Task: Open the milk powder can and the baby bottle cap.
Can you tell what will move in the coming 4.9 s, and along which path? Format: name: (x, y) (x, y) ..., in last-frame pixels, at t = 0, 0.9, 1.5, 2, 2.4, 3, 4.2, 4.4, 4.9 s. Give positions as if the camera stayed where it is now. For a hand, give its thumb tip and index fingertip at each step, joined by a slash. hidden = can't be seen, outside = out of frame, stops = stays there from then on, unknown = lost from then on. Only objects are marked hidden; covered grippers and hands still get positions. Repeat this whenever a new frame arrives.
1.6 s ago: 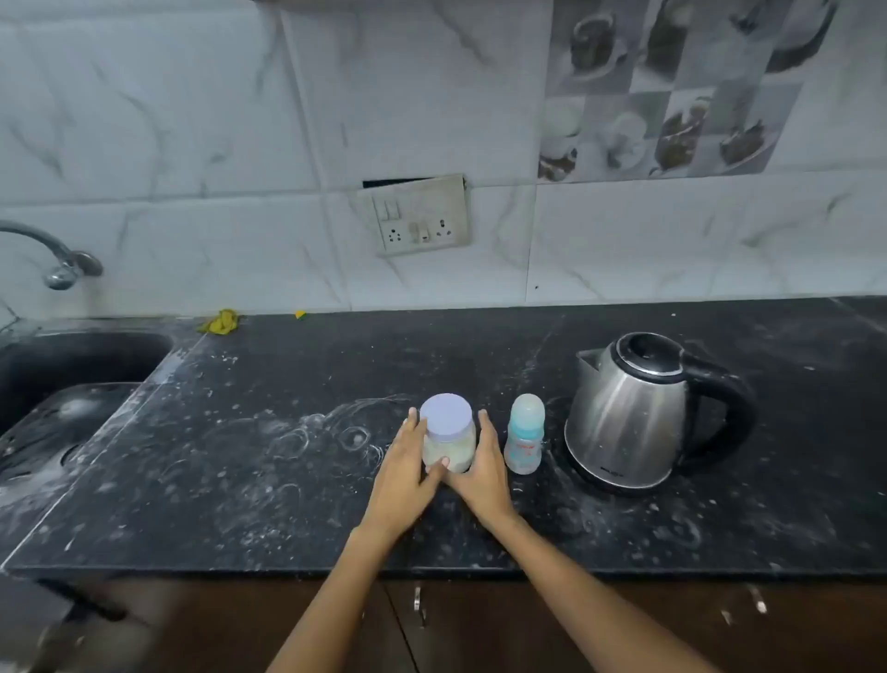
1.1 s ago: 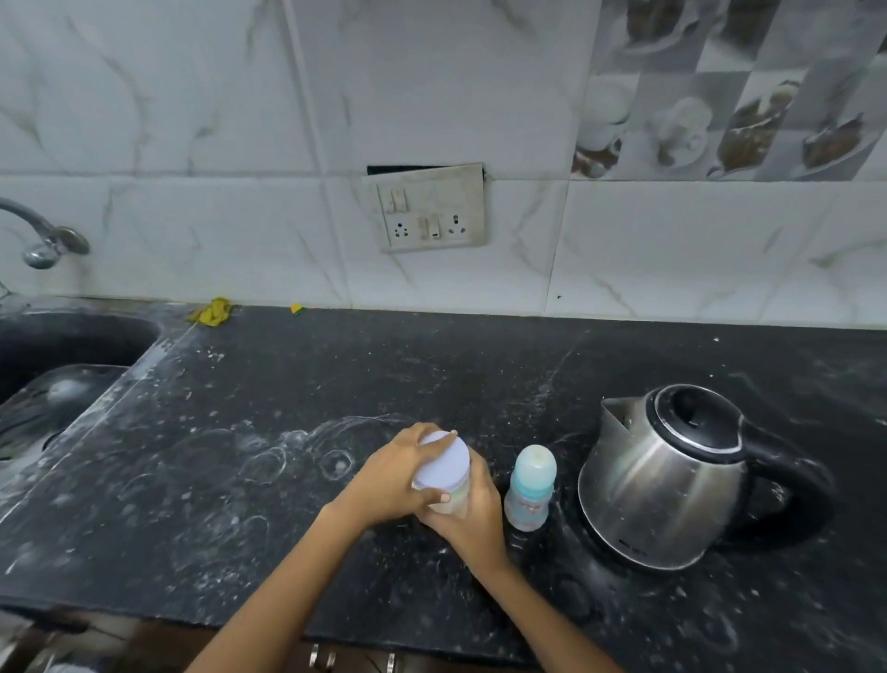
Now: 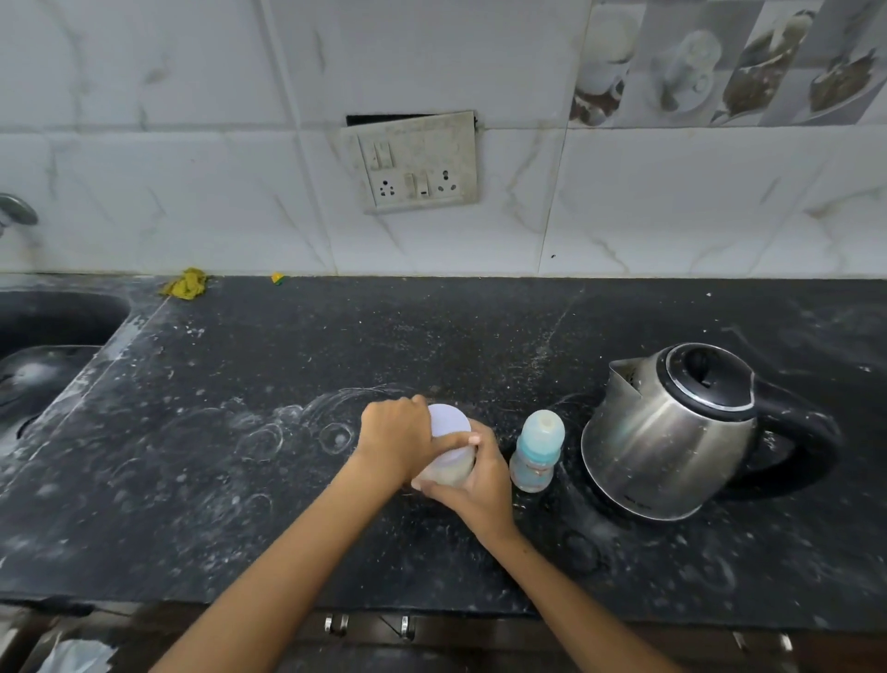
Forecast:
lavender round jar lid: (442, 427) (438, 418) (434, 429) (445, 396) (387, 523) (405, 545) stops
clear milk powder jar: (448, 462) (443, 458) (432, 463) (434, 452) stops
domed bottle cap with blue ring: (542, 436) (542, 436) (542, 436) (542, 436) (542, 436) (542, 436) (537, 441) (541, 415) (529, 535)
left hand: (468, 441)/(416, 409) (470, 426)/(423, 397) (456, 401)/(401, 402) (468, 423)/(451, 377) (411, 558)/(375, 509) (481, 541)/(478, 492) (530, 460)/(546, 428) (559, 438)/(530, 398) (545, 576)/(526, 511)
right hand: (412, 482)/(458, 427) (405, 482)/(451, 416) (406, 485)/(454, 424) (409, 484)/(453, 425) (440, 506)/(474, 450) (512, 501)/(554, 471) (501, 473)/(526, 450) (499, 471)/(527, 450) (572, 500)/(556, 488)

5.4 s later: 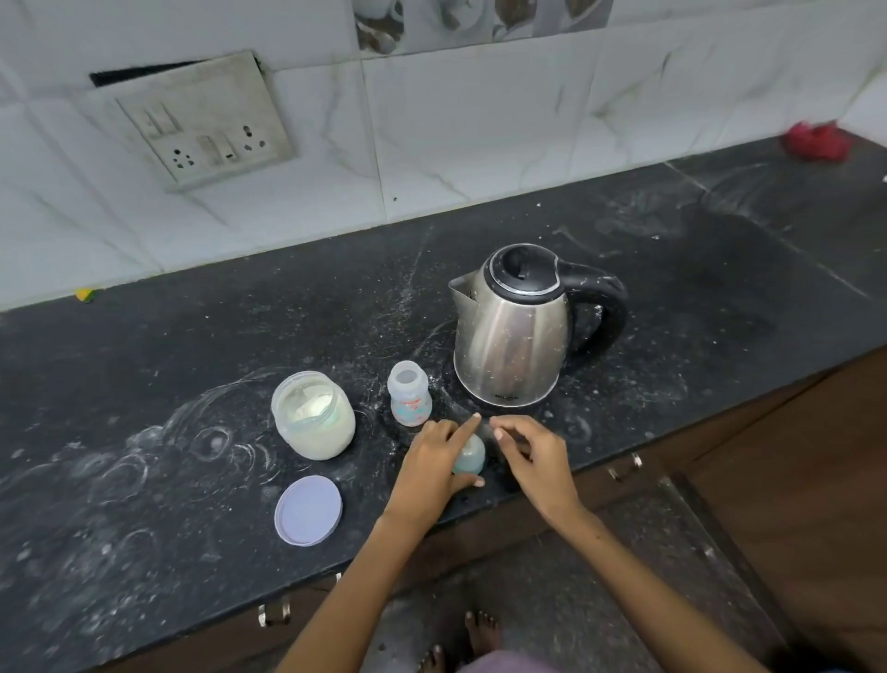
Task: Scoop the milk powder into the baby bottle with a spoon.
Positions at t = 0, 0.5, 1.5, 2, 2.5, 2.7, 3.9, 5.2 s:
clear milk powder jar: (313, 416) (313, 416) (331, 423) (335, 422) (334, 417) (332, 416) (324, 418) (324, 418)
small light blue scoop: (316, 409) (316, 409) (340, 419) (343, 412) (346, 404) (345, 402) (421, 357) (417, 376)
left hand: (480, 482)/(475, 415) (346, 438)/(263, 403) (356, 451)/(308, 400) (361, 454)/(320, 398) (356, 450)/(308, 399) (354, 446)/(309, 398) (433, 409)/(368, 367) (424, 407)/(409, 370)
right hand: (499, 431)/(491, 422) (376, 387)/(363, 380) (342, 411)/(346, 420) (377, 418)/(365, 427) (360, 397)/(355, 392) (368, 393)/(356, 390) (450, 361)/(450, 354) (454, 391)/(426, 385)

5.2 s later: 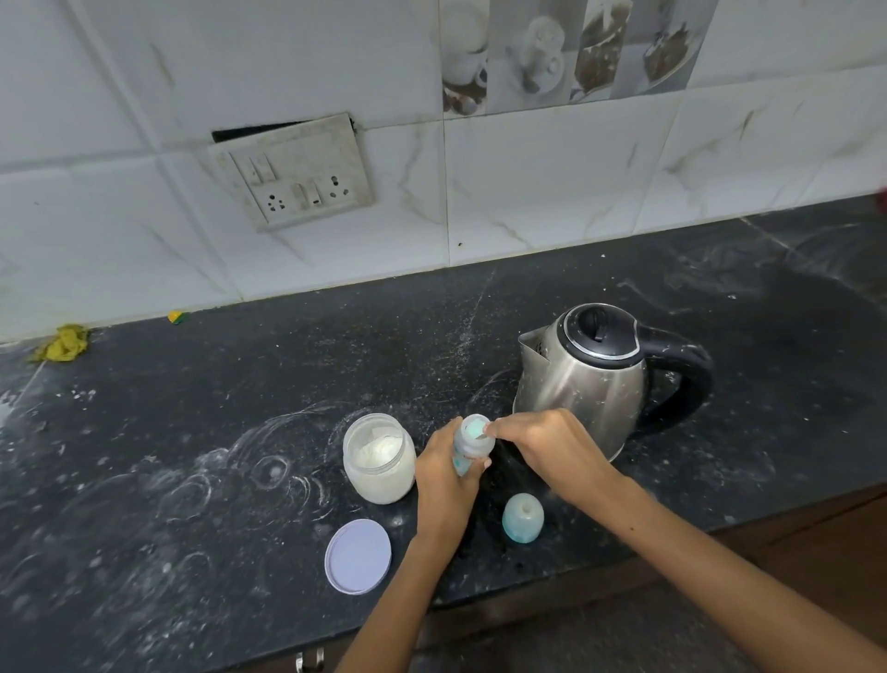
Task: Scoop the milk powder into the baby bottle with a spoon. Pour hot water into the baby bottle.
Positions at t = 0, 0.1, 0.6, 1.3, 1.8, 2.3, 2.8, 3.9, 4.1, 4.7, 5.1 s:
printed baby bottle body: (471, 447) (472, 445) (475, 444) (473, 441) (473, 443) (472, 444) (477, 443) (436, 491) (436, 491) (526, 464) (604, 425)
small light blue scoop: (480, 429) (480, 429) (472, 431) (469, 426) (482, 423) (471, 429) (468, 427) (374, 450) stops
left hand: (482, 460)/(469, 421) (482, 459)/(468, 421) (476, 461)/(466, 421) (475, 460)/(459, 420) (477, 462)/(458, 420) (476, 464)/(460, 421) (477, 463)/(464, 422) (397, 527)/(391, 508) (438, 516)/(421, 486) (497, 453)/(463, 420) (521, 436)/(482, 406)
right hand: (517, 449)/(488, 440) (519, 448)/(488, 435) (502, 444)/(491, 450) (506, 431)/(497, 441) (500, 410)/(491, 415) (504, 449)/(486, 441) (504, 438)/(493, 439) (378, 435)/(381, 428) (432, 434)/(428, 434) (660, 405)/(671, 390) (654, 375)/(656, 336)

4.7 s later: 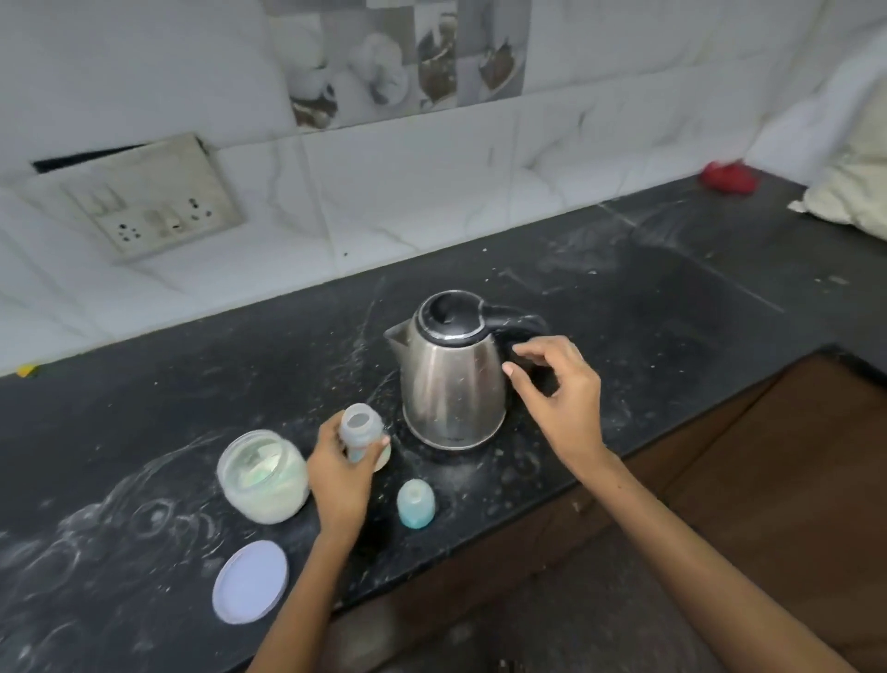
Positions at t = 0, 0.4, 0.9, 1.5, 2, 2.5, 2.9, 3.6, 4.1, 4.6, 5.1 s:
printed baby bottle body: (363, 436) (431, 388) (432, 364) (401, 378) (377, 389) (380, 390) (383, 391) (387, 393) (385, 396) (384, 396) (392, 393)
steel kettle with black handle: (453, 372) (465, 367) (475, 356) (474, 359) (465, 363) (468, 361) (469, 360) (475, 358) (474, 361) (470, 365) (459, 366)
left hand: (386, 442)/(350, 417) (406, 421)/(367, 399) (407, 418)/(376, 386) (399, 432)/(374, 392) (387, 440)/(362, 404) (389, 441)/(362, 407) (389, 443)/(362, 408) stops
right hand: (509, 367)/(517, 353) (508, 343)/(508, 309) (495, 320)/(486, 275) (454, 331)/(432, 289) (446, 336)/(423, 293) (452, 333)/(431, 290) (453, 331)/(432, 287) (457, 330)/(435, 287) (457, 331)/(435, 287) (459, 328)/(442, 285) (490, 326)/(488, 288)

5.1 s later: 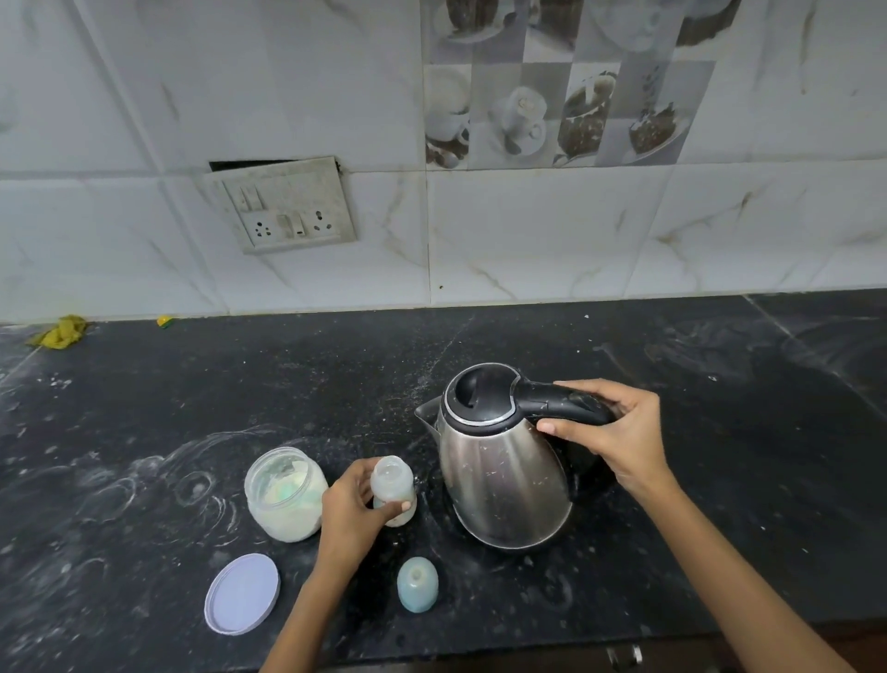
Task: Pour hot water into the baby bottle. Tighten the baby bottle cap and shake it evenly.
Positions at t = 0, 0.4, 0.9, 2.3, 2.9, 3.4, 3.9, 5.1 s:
printed baby bottle body: (394, 490) (394, 490) (387, 525) (356, 521) (346, 533) (346, 525) (359, 534) (358, 529)
domed bottle cap with blue ring: (417, 584) (417, 584) (417, 584) (412, 441) (371, 439) (384, 408) (386, 433) (378, 436)
steel kettle with black handle: (502, 457) (506, 461) (498, 474) stops
left hand: (406, 512)/(389, 468) (405, 512)/(389, 468) (414, 535)/(376, 499) (359, 516)/(366, 474) (350, 520)/(369, 471) (345, 518)/(366, 471) (371, 523)/(378, 470) (363, 519)/(375, 471)
right hand: (543, 433)/(554, 387) (563, 451)/(575, 427) (562, 476)/(563, 470) (412, 442)/(423, 408) (334, 457)/(362, 407) (364, 438)/(385, 382) (314, 457)/(389, 423) (372, 476)/(371, 432)

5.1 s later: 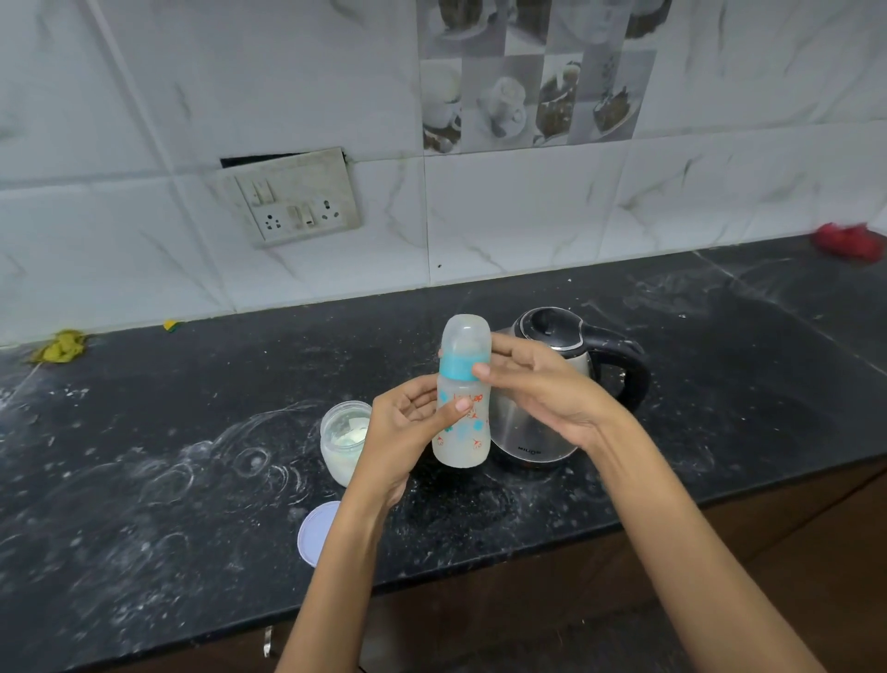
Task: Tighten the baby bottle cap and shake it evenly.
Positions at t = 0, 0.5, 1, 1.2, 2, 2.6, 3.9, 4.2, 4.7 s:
printed baby bottle body: (462, 422) (461, 423) (469, 407) (473, 409) (480, 414) (482, 452) (534, 459) (529, 499) (539, 541)
domed bottle cap with blue ring: (466, 347) (464, 352) (442, 345) (440, 348) (455, 348) (471, 364) (580, 398) (570, 422) (572, 457)
left hand: (469, 408)/(463, 380) (478, 409)/(459, 378) (472, 373)/(436, 350) (472, 360)/(439, 348) (486, 370)/(460, 338) (468, 382)/(491, 369) (464, 547)/(438, 490) (471, 553)/(442, 490) (460, 535)/(441, 491)
right hand: (469, 375)/(454, 349) (457, 377)/(458, 347) (434, 412)/(461, 363) (432, 414)/(460, 365) (441, 419)/(465, 375) (473, 442)/(451, 422) (561, 445)/(565, 369) (542, 482)/(566, 395) (551, 523)/(574, 424)

